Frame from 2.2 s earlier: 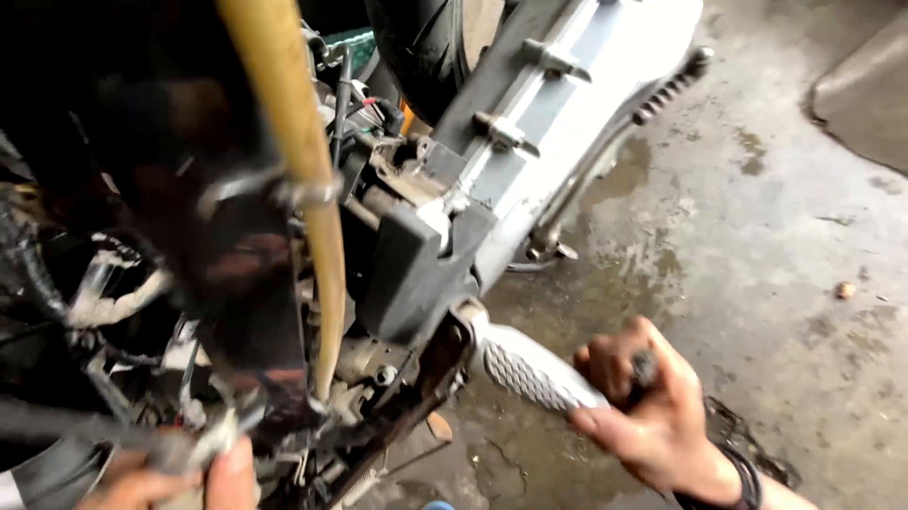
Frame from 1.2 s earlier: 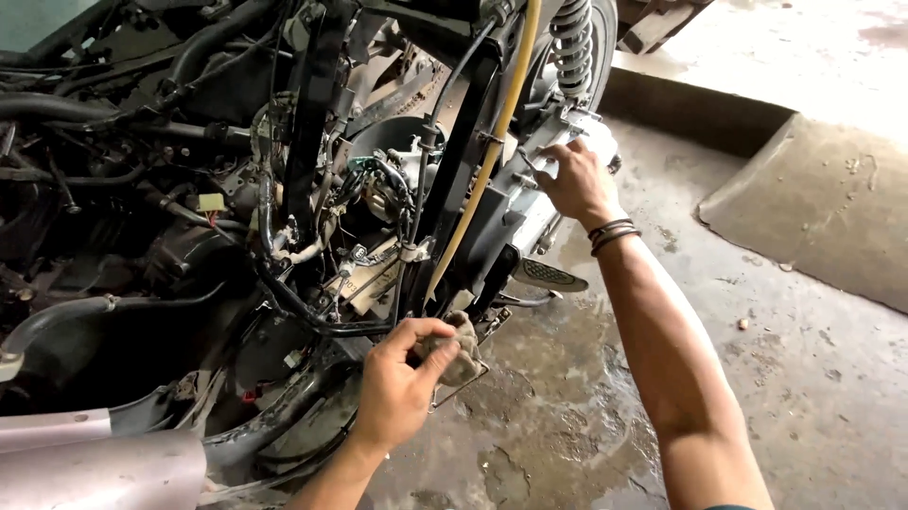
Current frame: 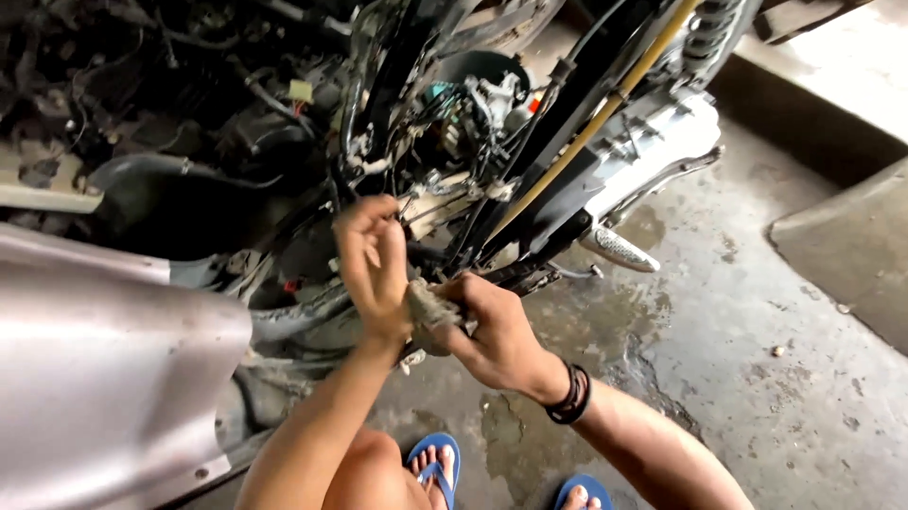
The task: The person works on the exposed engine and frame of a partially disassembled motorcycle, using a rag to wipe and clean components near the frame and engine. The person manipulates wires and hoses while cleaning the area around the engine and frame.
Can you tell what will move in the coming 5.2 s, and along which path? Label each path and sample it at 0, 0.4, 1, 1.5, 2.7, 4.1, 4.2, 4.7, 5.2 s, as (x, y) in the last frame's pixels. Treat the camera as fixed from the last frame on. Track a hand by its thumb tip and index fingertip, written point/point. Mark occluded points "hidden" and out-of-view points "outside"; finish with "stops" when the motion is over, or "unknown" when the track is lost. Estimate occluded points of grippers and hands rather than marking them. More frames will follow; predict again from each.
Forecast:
dirty gray rag: (433, 315) (458, 270) (425, 282) (462, 290) (563, 185) (500, 254) (559, 219) (530, 237) (538, 269)
left hand: (381, 227)/(390, 212) (449, 275)/(451, 237) (429, 289)/(420, 277) (462, 288)/(444, 297) (456, 279)/(457, 250) (470, 283)/(469, 259) (467, 285)/(467, 262) (454, 294)/(456, 269) (446, 291)/(447, 267)
right hand: (433, 333)/(431, 316) (462, 287)/(462, 254) (473, 310)/(459, 301) (457, 323)/(446, 281) (567, 168)/(565, 168) (525, 266)/(535, 280) (583, 231)/(592, 244) (551, 234)/(550, 234) (532, 266)/(528, 255)

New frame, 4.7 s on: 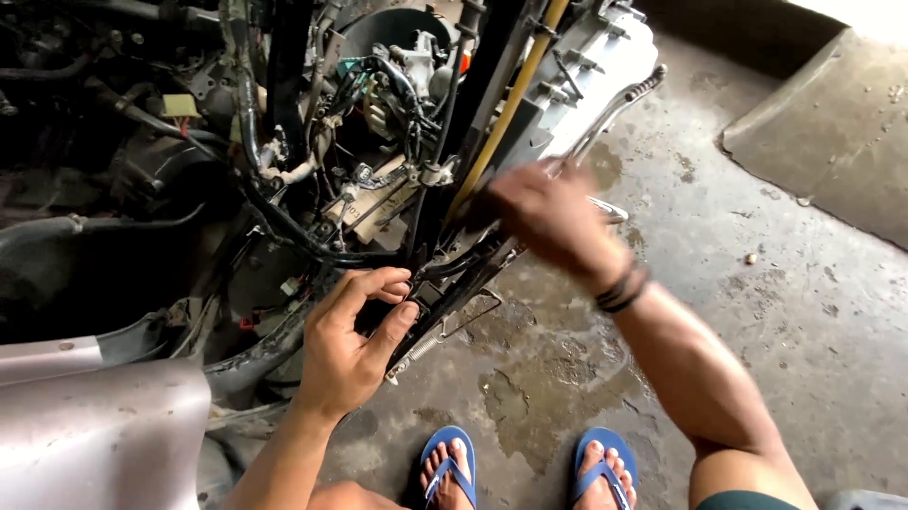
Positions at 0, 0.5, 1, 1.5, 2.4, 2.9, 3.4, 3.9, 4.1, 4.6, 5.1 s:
dirty gray rag: (482, 210) (499, 244) (447, 295) (441, 262) (528, 63) (509, 96) (494, 235) (556, 9) outside (526, 104) (530, 77)
left hand: (411, 304)/(406, 274) (401, 302)/(395, 274) (420, 301)/(418, 276) (389, 299)/(386, 276) (415, 301)/(413, 273) (456, 292)/(454, 265) (449, 285)/(446, 258) (419, 304)/(418, 275) (428, 309)/(425, 281) (423, 296)/(421, 270) (430, 295)/(426, 271)
right hand: (504, 201)/(503, 202) (492, 242)/(484, 231) (452, 321)/(450, 319) (444, 296)/(449, 293) (511, 83)/(498, 69) (535, 73)/(537, 38) (513, 196)/(492, 184) (538, 66)/(525, 22) (563, 22)/outside (516, 136)/(499, 122) (526, 132)/(529, 129)

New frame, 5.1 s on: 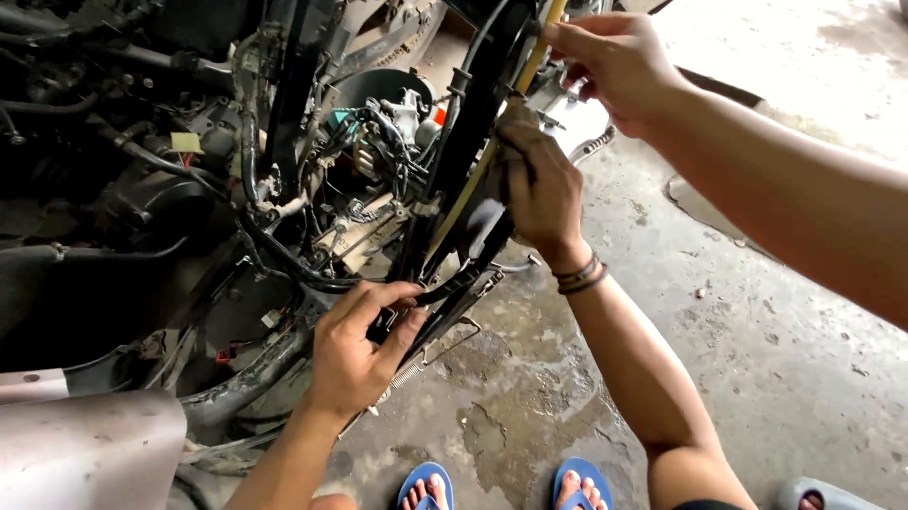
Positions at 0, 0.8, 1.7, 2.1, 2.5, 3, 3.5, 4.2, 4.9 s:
dirty gray rag: (509, 135) (505, 152) (432, 283) (424, 304) (449, 324) (365, 372) (450, 348) (433, 346) (422, 344)
small thin metal tool: (550, 120) (550, 120) (550, 120) (550, 120) (553, 127) (555, 135) (561, 126) (556, 116) (539, 150)
left hand: (423, 315)/(420, 294) (422, 321)/(421, 296) (476, 305)/(455, 247) (413, 308)/(421, 272) (435, 321)/(459, 294) (349, 367)/(375, 347) (443, 343)/(453, 351) (418, 345)/(435, 342) (409, 347)/(427, 342)
right hand: (506, 179)/(508, 176) (515, 119)/(528, 90) (436, 291)/(430, 293) (457, 324)/(414, 273) (647, 339)/(639, 321) (538, 133)/(546, 133) (561, 139)/(555, 130) (551, 141)/(542, 130) (531, 165)/(523, 157)

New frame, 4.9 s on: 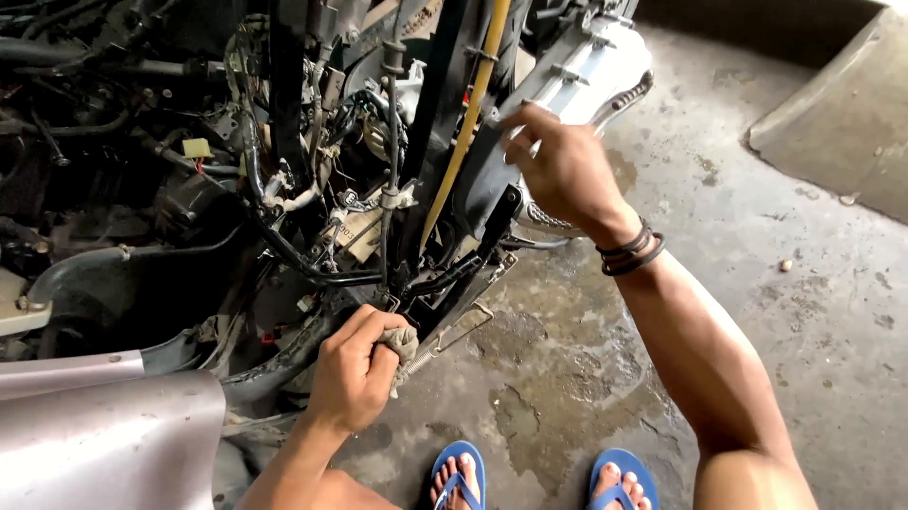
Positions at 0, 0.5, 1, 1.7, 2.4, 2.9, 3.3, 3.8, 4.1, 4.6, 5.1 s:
dirty gray rag: (399, 344) (394, 347) (399, 343) (389, 345) (393, 348) (408, 351) (399, 356) (393, 370) (386, 360) (390, 358) (390, 366)
small thin metal tool: (504, 127) (492, 189) (485, 179) (444, 218) (493, 126) (477, 168) (538, 138) (469, 186) (479, 100) (465, 84) (472, 78)
left hand: (383, 348)/(405, 342) (381, 342)/(401, 335) (384, 342)/(404, 335) (373, 346)/(395, 334) (377, 349)/(398, 345) (414, 340)/(411, 363) (417, 346)/(407, 368) (418, 359)/(397, 379) (406, 348)/(390, 372) (412, 352)/(397, 372) (413, 359)/(400, 378)
right hand: (509, 142)/(501, 133) (492, 188)/(493, 196) (487, 193)/(484, 194) (466, 226)/(474, 229) (552, 138)/(542, 144) (527, 186)/(516, 174) (586, 157)/(565, 162) (520, 175)/(503, 182) (522, 107)/(516, 101) (518, 92)/(517, 93) (530, 93)/(526, 94)

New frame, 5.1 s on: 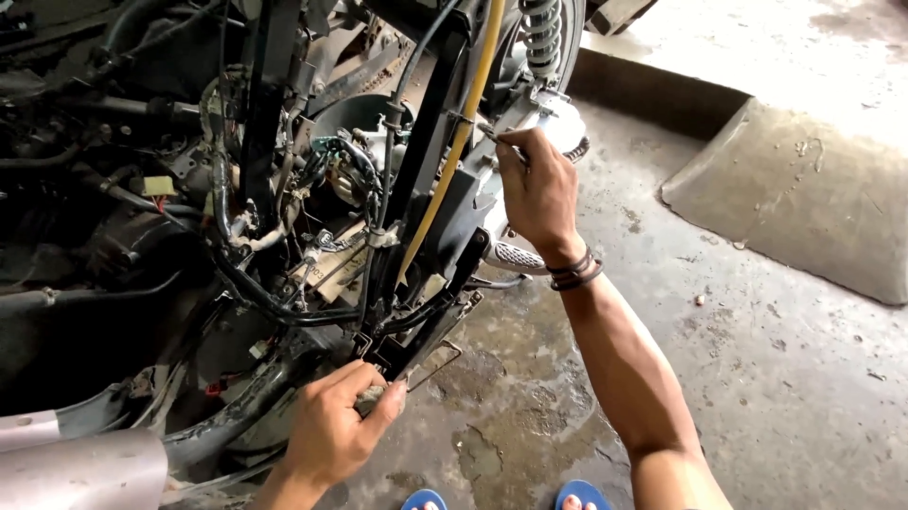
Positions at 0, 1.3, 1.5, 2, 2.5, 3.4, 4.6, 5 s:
small thin metal tool: (488, 133) (471, 133) (465, 137) (463, 138) (464, 170) (457, 179) (471, 126) (449, 177)
right hand: (505, 146)/(500, 147) (484, 151)/(486, 149) (476, 149)/(482, 151) (469, 143)/(485, 148) (479, 166)/(479, 163) (471, 180)/(482, 190) (473, 138)/(489, 149) (455, 205)/(473, 218)

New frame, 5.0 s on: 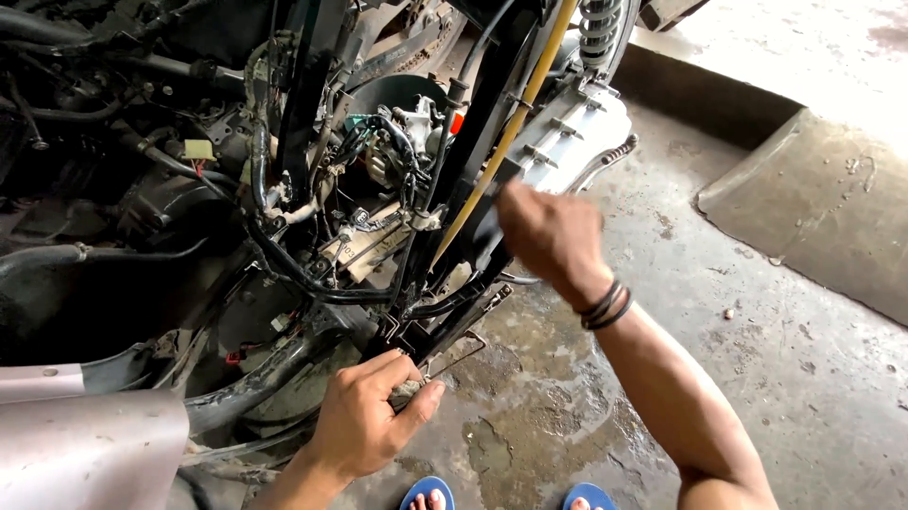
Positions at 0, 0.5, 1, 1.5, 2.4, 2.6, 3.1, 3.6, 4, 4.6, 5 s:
dirty gray rag: (407, 394) (413, 390) (423, 362) (430, 357) (431, 351) (434, 343) (425, 342) (423, 344) (424, 345) (394, 338) (399, 340)
small thin metal tool: (498, 165) (467, 217) (464, 230) (464, 220) (459, 225) (457, 237) (442, 261) (450, 256) (456, 247) hidden hidden
left hand: (438, 387)/(414, 400) (444, 385)/(418, 397) (425, 337)/(430, 336) (439, 334)/(439, 332) (436, 329)/(438, 330) (438, 323)/(436, 321) (428, 323)/(428, 324) (427, 325)/(426, 327) (428, 325)/(427, 327) (391, 312)/(394, 315) (397, 314)/(402, 316)
right hand: (500, 194)/(517, 210) (468, 237)/(484, 232) (473, 254)/(486, 249) (468, 248)/(488, 245) (460, 246)/(484, 254) (473, 255)/(483, 257) (465, 270)/(469, 266) (469, 273)/(476, 271) (477, 263)/(475, 262) (461, 283)/(453, 274) (457, 283)/(460, 283)

